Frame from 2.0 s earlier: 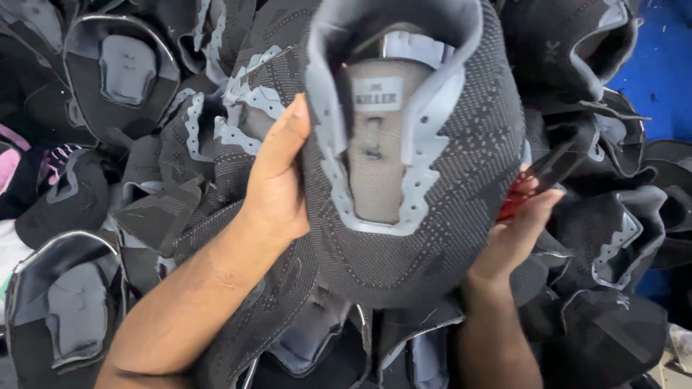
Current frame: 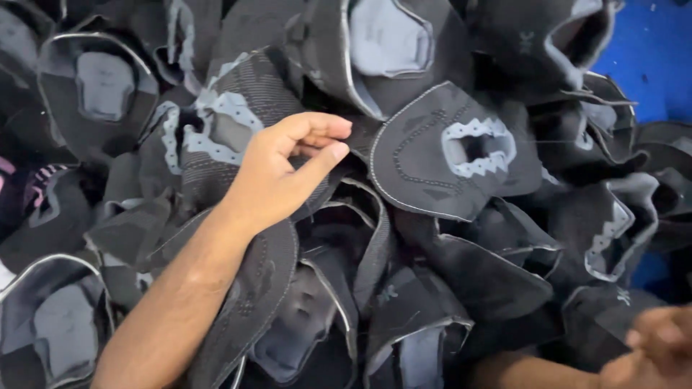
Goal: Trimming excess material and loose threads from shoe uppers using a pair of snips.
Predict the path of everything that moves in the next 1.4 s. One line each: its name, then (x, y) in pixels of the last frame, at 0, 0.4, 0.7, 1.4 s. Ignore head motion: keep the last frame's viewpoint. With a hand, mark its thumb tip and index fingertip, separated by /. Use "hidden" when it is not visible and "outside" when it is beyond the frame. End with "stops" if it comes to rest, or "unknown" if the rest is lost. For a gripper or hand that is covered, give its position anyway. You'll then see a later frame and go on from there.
black knit shoe upper with grey eyelet trim: (454, 153) (454, 153) (497, 149) (508, 120)
left hand: (340, 152)/(344, 128) (343, 155)/(349, 131) (349, 162)/(353, 132) (329, 202)/(342, 98)
right hand: (651, 332)/(653, 318) (462, 217)/(475, 153) (535, 187)/(540, 157) (536, 181)/(499, 185)

